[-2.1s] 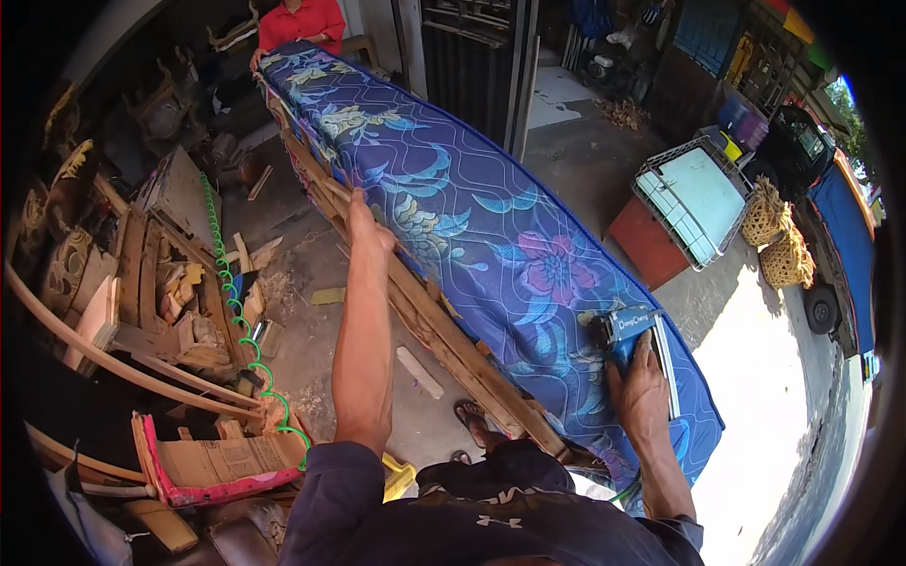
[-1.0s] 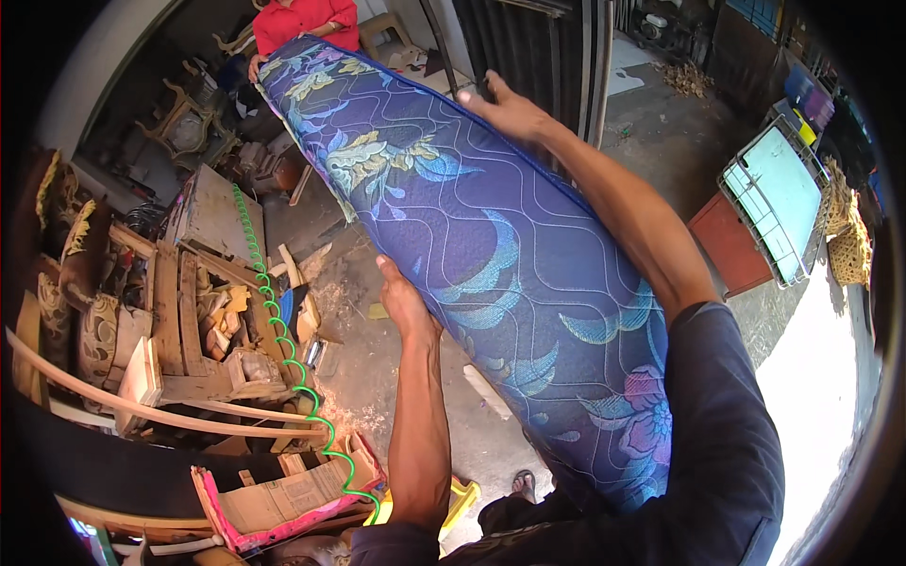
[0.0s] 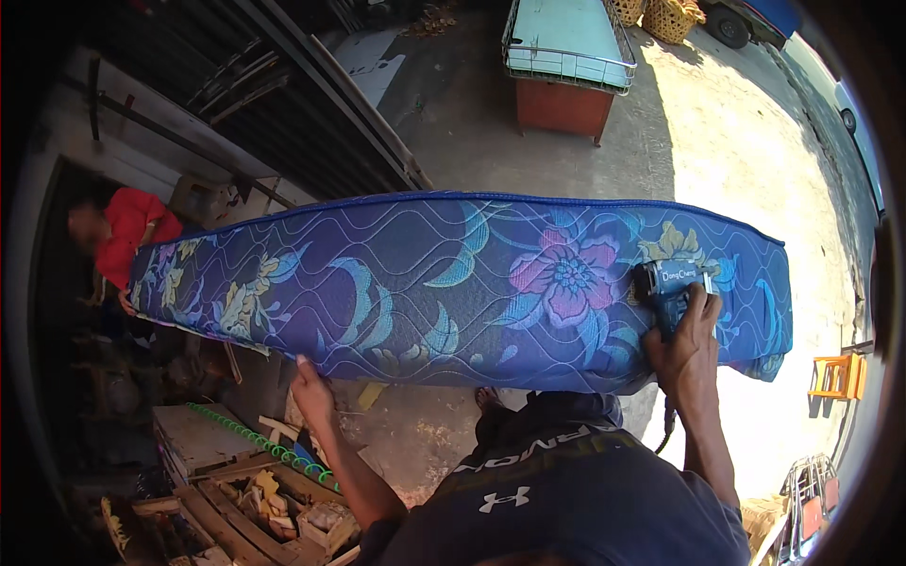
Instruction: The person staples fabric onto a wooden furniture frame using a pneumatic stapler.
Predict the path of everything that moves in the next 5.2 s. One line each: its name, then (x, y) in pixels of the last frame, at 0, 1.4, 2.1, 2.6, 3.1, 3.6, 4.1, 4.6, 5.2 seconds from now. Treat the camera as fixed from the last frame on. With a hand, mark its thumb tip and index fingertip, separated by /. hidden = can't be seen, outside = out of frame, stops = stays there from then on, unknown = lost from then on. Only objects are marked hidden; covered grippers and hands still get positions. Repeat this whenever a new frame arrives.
blue pneumatic stapler: (675, 289) (489, 389) (440, 404) (497, 421) (544, 426) (552, 391) (512, 396) (487, 400) (459, 394)
blue floral quilted fabric: (460, 290) (489, 310) (469, 302) (484, 236) (480, 297) (504, 290) (501, 295) (472, 315) (459, 301)
left hand: (298, 361)/(317, 371) (455, 355)/(505, 350) (447, 336)/(512, 332) (584, 177)/(589, 156) (529, 346)/(586, 319) (518, 332)/(584, 319) (503, 335)/(584, 317) (537, 360)/(581, 311) (541, 351)/(582, 305)
right hand: (665, 330)/(696, 283) (482, 377)/(477, 375) (420, 394)/(438, 390) (481, 416)/(502, 407) (524, 413)/(546, 402) (527, 382)/(539, 372) (492, 385)/(498, 387) (467, 389)/(483, 379) (439, 385)/(454, 381)

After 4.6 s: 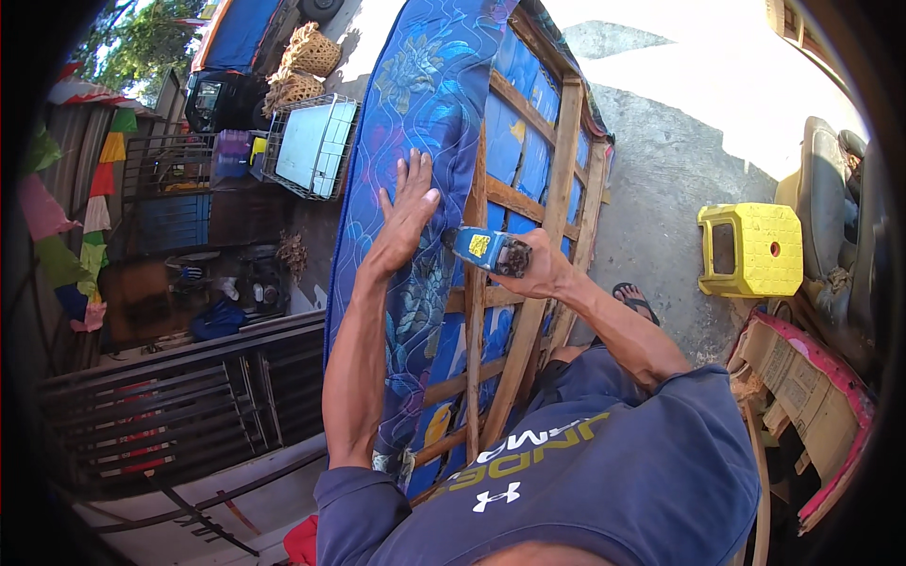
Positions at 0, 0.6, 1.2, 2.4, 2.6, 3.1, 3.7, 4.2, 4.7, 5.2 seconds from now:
blue pneumatic stapler: (488, 250) (480, 276) (494, 270) (474, 299) (470, 326) (477, 325) (473, 334) (457, 354) (446, 395) (463, 376)
blue floral quilted fabric: (396, 248) (391, 258) (403, 304) (385, 300) (382, 297) (376, 321) (379, 331) (373, 323) (376, 330) (392, 319)
left hand: (437, 193)/(423, 155) (433, 189)/(422, 154) (383, 278)/(370, 245) (445, 341)/(439, 304) (445, 343)/(441, 312) (396, 350)/(405, 331) (423, 359)/(392, 322) (430, 368)/(401, 323) (432, 371)/(392, 329) (362, 350)/(347, 323)
right hand: (492, 274)/(488, 255) (485, 302)/(487, 287) (486, 296)/(483, 276) (478, 327)/(485, 315) (473, 347)/(471, 327) (475, 349)/(479, 337) (472, 359)/(471, 341) (463, 378)/(468, 367) (452, 411)/(456, 394) (462, 400)/(469, 388)

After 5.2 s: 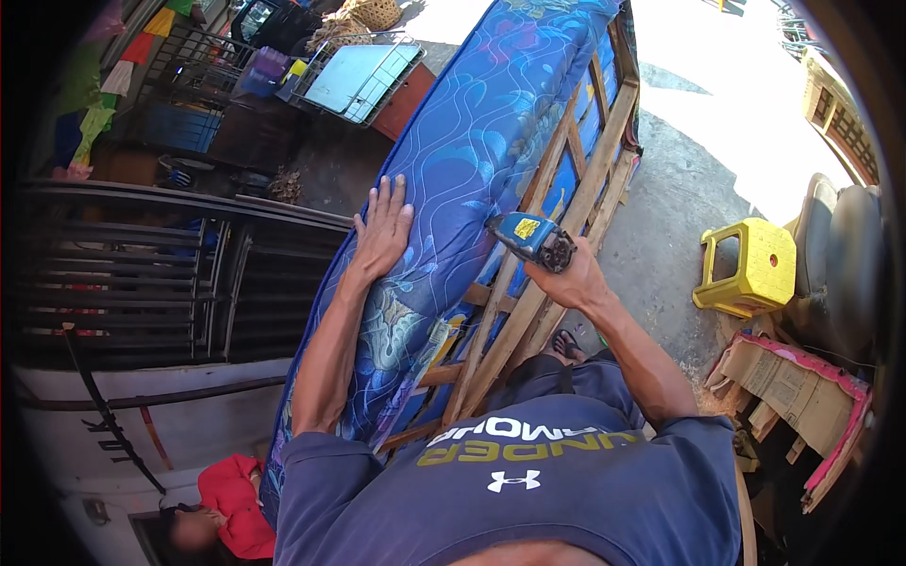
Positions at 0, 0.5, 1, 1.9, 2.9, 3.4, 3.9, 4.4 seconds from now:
blue pneumatic stapler: (531, 238) (516, 279) (499, 300) (516, 278) (486, 338) (476, 340) (465, 370) (452, 384)
blue floral quilted fabric: (446, 184) (434, 191) (435, 179) (438, 205) (422, 213) (420, 205) (419, 234) (415, 234)
left hand: (402, 204)/(388, 182) (460, 276)/(458, 214) (456, 284)/(457, 215) (401, 232)/(390, 198) (436, 319)/(428, 250) (337, 240)/(333, 221) (406, 359)/(386, 304) (407, 361)/(385, 303)
right hand: (524, 265)/(528, 259) (515, 298)/(521, 284) (505, 315)/(504, 286) (507, 305)/(509, 293) (483, 361)/(482, 335) (471, 363)/(474, 348) (467, 388)/(467, 364) (456, 406)/(451, 370)

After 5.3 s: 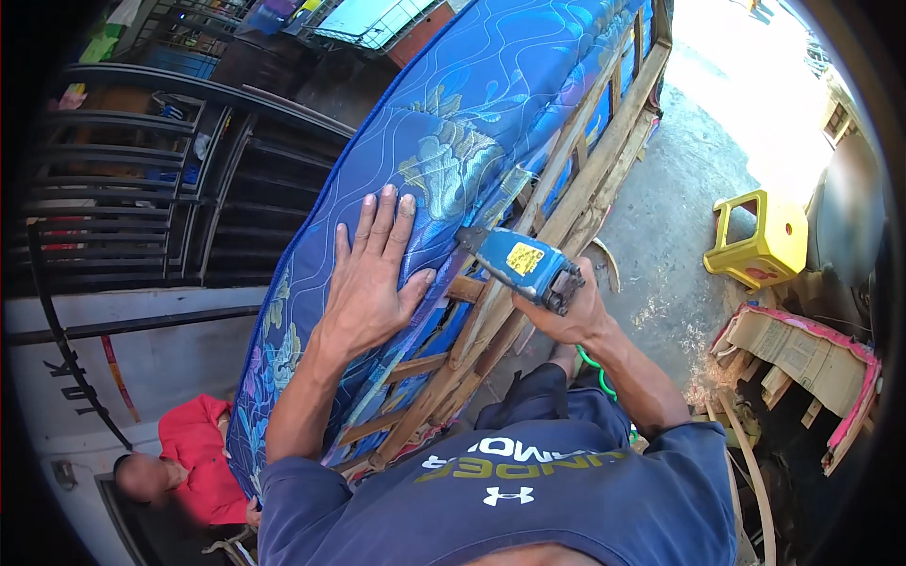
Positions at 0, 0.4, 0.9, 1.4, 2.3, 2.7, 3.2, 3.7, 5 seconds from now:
blue pneumatic stapler: (527, 266) (503, 275) (481, 307) (474, 325) (442, 363) (428, 378) (419, 402) (430, 402) (398, 427)
blue floral quilted fabric: (453, 141) (457, 142) (453, 150) (450, 159) (427, 179) (409, 205) (381, 237) (362, 267) (348, 308)
left hand: (424, 273)/(410, 201) (426, 269)/(409, 193) (424, 286)/(413, 207) (400, 307)/(387, 239) (381, 341)/(374, 281) (361, 368)/(351, 314) (353, 394)/(334, 347) (307, 381)/(294, 328) (343, 402)/(331, 359)
right hand: (516, 292)/(520, 276) (499, 305)/(498, 267) (477, 338)/(477, 304) (467, 348)/(469, 328) (443, 382)/(439, 352) (429, 399)/(429, 372) (414, 418)/(416, 399) (411, 418)/(418, 401) (397, 441)/(400, 427)

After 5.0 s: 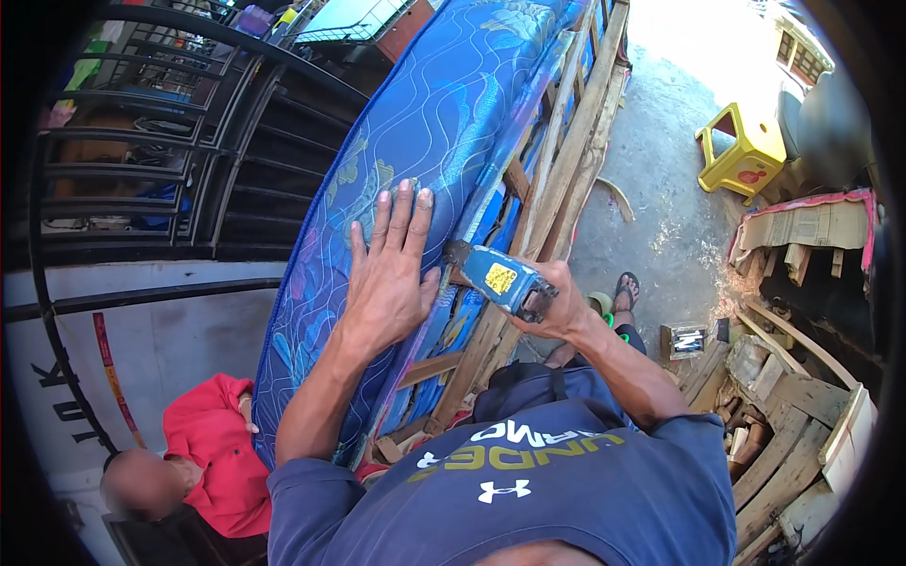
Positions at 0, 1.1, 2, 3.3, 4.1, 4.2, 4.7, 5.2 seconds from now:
blue pneumatic stapler: (504, 282) (707, 272) (685, 516) (584, 353) (642, 363) (645, 367) (694, 340) (718, 302)
blue floral quilted fabric: (453, 113) (522, 43) stops
left hand: (427, 272)/(423, 192) (473, 215)/(449, 157) (673, 478)/(667, 452) (572, 377)/(567, 387) (617, 407)/(607, 406) (616, 411)/(607, 407) (647, 386)/(644, 365) (693, 339)/(682, 327)
right hand: (504, 304)/(506, 280) (685, 291)/(679, 275) (688, 535)/(702, 521) (662, 334)/(659, 342) (719, 388)/(715, 387) (720, 394)/(716, 392) (721, 362)/(719, 373) (742, 328)/(718, 322)

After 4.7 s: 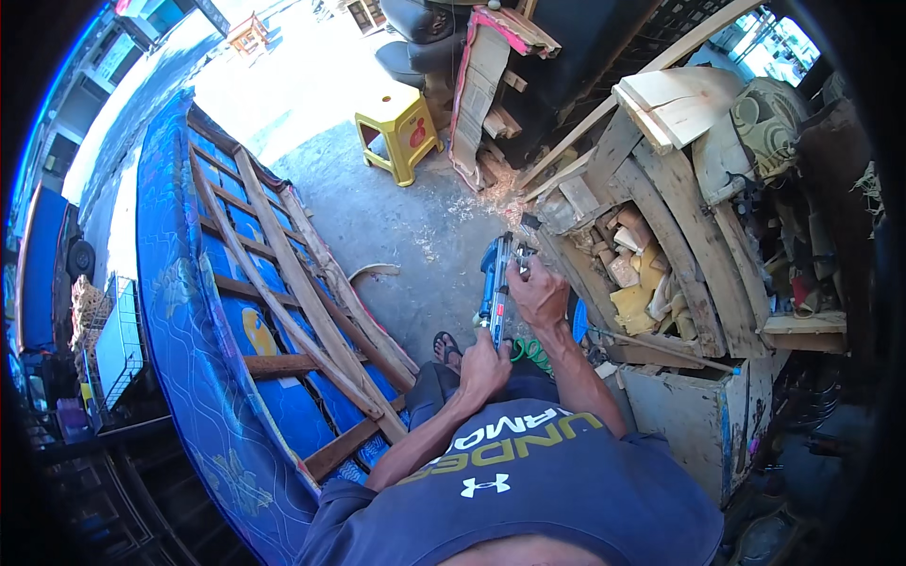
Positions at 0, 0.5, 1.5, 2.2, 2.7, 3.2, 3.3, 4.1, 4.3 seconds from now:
blue pneumatic stapler: (495, 276) (471, 242) (312, 15) (182, 96) (152, 135) (171, 148) (170, 145) (174, 137) (174, 137)
blue floral quilted fabric: (184, 340) (184, 340) (184, 340) (184, 340) (196, 268) (220, 306) (224, 313) (236, 301) (238, 305)
left hand: (505, 345)/(487, 339) (470, 293)/(460, 298) (184, 155)/(191, 151) (188, 132)/(191, 133) (183, 139)/(182, 155) (191, 144)/(190, 157) (192, 145)/(196, 159) (206, 135)/(199, 154) (204, 137)/(196, 157)
right hand: (511, 266)/(523, 269) (496, 229)/(488, 248) (296, 28)/(298, 30) (177, 96)/(174, 90) (161, 127)/(143, 128) (178, 113)/(155, 137) (168, 112)/(154, 137) (142, 190)/(141, 222) (138, 192)/(128, 223)

